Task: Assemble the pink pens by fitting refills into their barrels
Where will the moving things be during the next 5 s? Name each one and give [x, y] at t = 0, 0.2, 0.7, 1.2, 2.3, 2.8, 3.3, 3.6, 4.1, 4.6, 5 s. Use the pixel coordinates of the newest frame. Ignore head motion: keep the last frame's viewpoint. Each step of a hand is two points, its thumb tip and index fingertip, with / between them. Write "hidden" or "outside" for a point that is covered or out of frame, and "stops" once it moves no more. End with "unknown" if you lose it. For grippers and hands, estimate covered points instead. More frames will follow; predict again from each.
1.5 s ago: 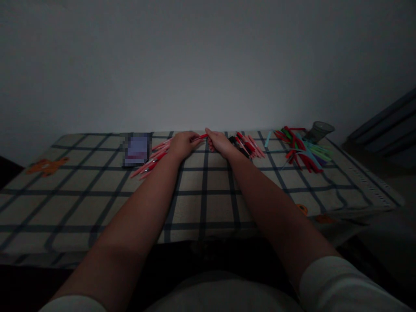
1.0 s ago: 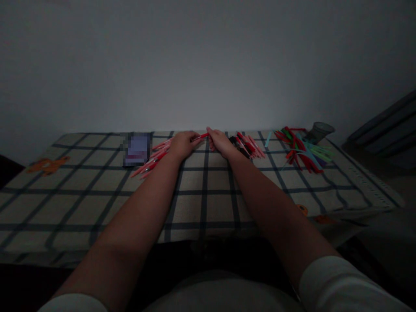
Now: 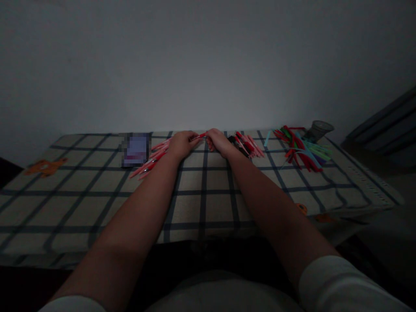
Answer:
pink pen barrel: [194, 139] [194, 139] [194, 139] [193, 137] [193, 136] [193, 136] [189, 134] [188, 133] [193, 135] [186, 132] [190, 129]
red ink refill: hidden hidden hidden [201, 133] [203, 130] [203, 131] [196, 127] [195, 126] [201, 130] [216, 128] [206, 143]
red pen grip section: [203, 135] [203, 135] [203, 134] [209, 131] [215, 132] [215, 131] [220, 130] [213, 138] [213, 131] [213, 135] [213, 137]
left hand: [201, 139]/[199, 138] [201, 139]/[199, 138] [201, 139]/[199, 138] [200, 136]/[200, 135] [199, 134]/[200, 133] [199, 135]/[201, 134] [194, 130]/[195, 130] [193, 129]/[194, 130] [200, 134]/[201, 132] [190, 125]/[192, 125] [193, 130]/[193, 116]
right hand: [206, 132]/[206, 137] [204, 128]/[207, 137] [203, 128]/[207, 136] [210, 130]/[210, 132] [212, 129]/[212, 128] [206, 122]/[211, 128] [209, 129]/[210, 133] [208, 141]/[210, 145] [200, 131]/[199, 133] [219, 123]/[215, 131] [204, 140]/[208, 145]

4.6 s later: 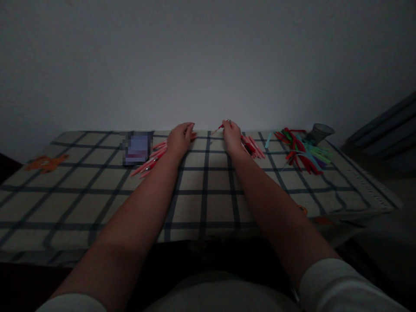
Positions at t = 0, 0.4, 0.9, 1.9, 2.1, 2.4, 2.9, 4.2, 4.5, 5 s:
pink pen barrel: [188, 132] [192, 129] [195, 137] stops
red ink refill: [218, 128] [208, 143] [206, 146] stops
left hand: [192, 125]/[194, 125] [194, 130]/[195, 116] [199, 138]/[203, 133] [199, 138]/[202, 133] [199, 135]/[197, 130] [205, 136]/[199, 132] [204, 135]/[205, 133] [205, 137]/[206, 137] [205, 136]/[208, 134] [203, 135]/[203, 135]
right hand: [221, 123]/[216, 132] [205, 140]/[210, 145] [212, 128]/[211, 135] [212, 133]/[211, 134] [204, 135]/[202, 134] [204, 138]/[200, 135] [204, 138]/[204, 136] [206, 125]/[207, 135] [211, 122]/[208, 136] [206, 126]/[208, 137]

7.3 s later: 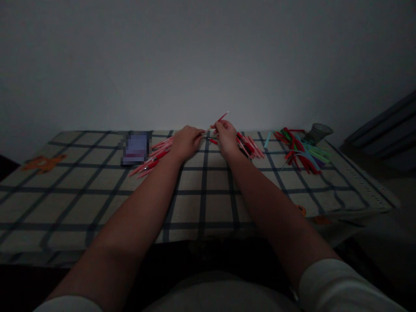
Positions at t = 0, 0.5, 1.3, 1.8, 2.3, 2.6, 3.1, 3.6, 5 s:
red ink refill: [220, 119] [216, 121] [208, 127] [207, 128] [204, 130] [200, 122] [200, 122] [203, 127] [206, 131]
red pen grip section: hidden hidden hidden hidden hidden hidden [212, 139] [215, 127] [215, 127]
left hand: [201, 137]/[204, 133] [202, 136]/[205, 133] [200, 135]/[203, 130] [200, 136]/[203, 129] [200, 139]/[203, 129] [196, 134]/[198, 124] [196, 134]/[196, 125] [197, 137]/[200, 128] [199, 138]/[204, 132]
right hand: [215, 122]/[216, 124] [211, 125]/[213, 126] [211, 119]/[211, 126] [209, 121]/[210, 125] [207, 124]/[206, 128] [209, 134]/[205, 135] [210, 142]/[210, 143] [209, 128]/[205, 124] [213, 121]/[213, 122]

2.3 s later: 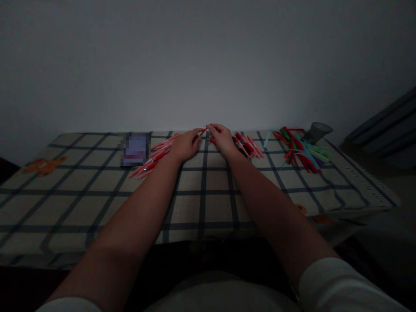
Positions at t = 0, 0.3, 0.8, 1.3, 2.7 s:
red ink refill: [203, 131] [199, 123] [199, 123] [202, 127] [206, 132]
red pen grip section: hidden hidden [211, 139] [214, 127] [214, 127]
right hand: [206, 124]/[206, 128] [209, 135]/[204, 135] [210, 142]/[209, 144] [208, 128]/[205, 125] [213, 122]/[212, 122]

